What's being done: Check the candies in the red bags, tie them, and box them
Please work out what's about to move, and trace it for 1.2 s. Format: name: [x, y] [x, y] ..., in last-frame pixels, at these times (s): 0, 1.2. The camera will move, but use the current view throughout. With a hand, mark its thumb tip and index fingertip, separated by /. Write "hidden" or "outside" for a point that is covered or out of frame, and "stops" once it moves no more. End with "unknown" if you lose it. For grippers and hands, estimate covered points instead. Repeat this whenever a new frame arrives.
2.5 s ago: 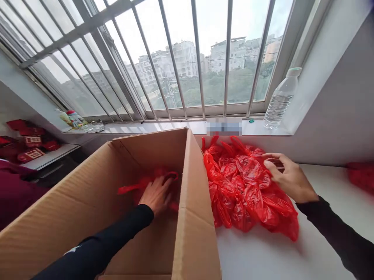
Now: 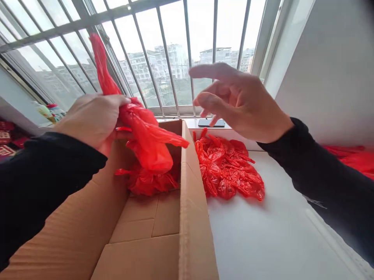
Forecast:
right hand: [198, 103]/[189, 86] [244, 109]/[249, 113]

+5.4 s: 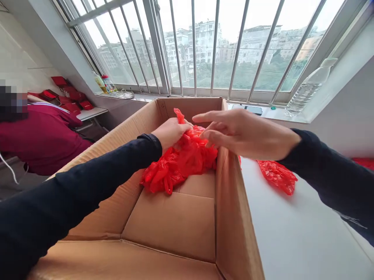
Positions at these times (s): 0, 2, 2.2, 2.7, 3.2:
tied red candy bag: hidden [236, 153] [233, 158] [257, 146] [191, 136]
left hand: [197, 127]/[196, 131] [208, 154]/[199, 146] [206, 149]/[200, 145] [204, 133]/[204, 129] [129, 57]/[129, 47]

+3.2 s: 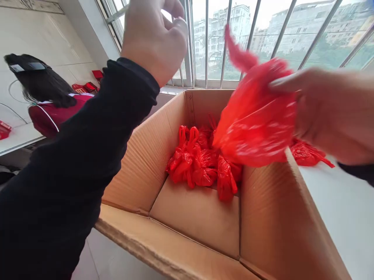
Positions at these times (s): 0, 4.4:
tied red candy bag: [306, 153] [338, 120]
left hand: [186, 30]/[183, 20] [207, 164]/[203, 162]
right hand: [260, 96]/[262, 116] [335, 111]/[331, 114]

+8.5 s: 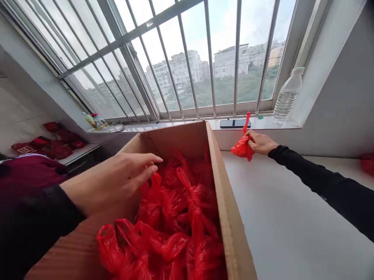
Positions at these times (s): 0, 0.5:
tied red candy bag: [243, 146] [238, 128]
left hand: [159, 173]/[163, 169] [129, 162]/[139, 156]
right hand: [245, 141]/[244, 138] [232, 96]/[227, 77]

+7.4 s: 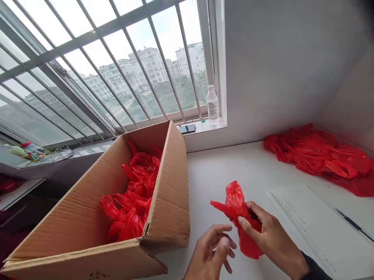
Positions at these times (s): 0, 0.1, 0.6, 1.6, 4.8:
tied red candy bag: [243, 219] [233, 214] [235, 219] hidden [261, 144]
left hand: [231, 233]/[237, 228] [230, 213]/[236, 211] [222, 206]/[231, 211] unknown
right hand: [240, 216]/[240, 218] [233, 221]/[231, 215] [247, 227]/[238, 216] unknown

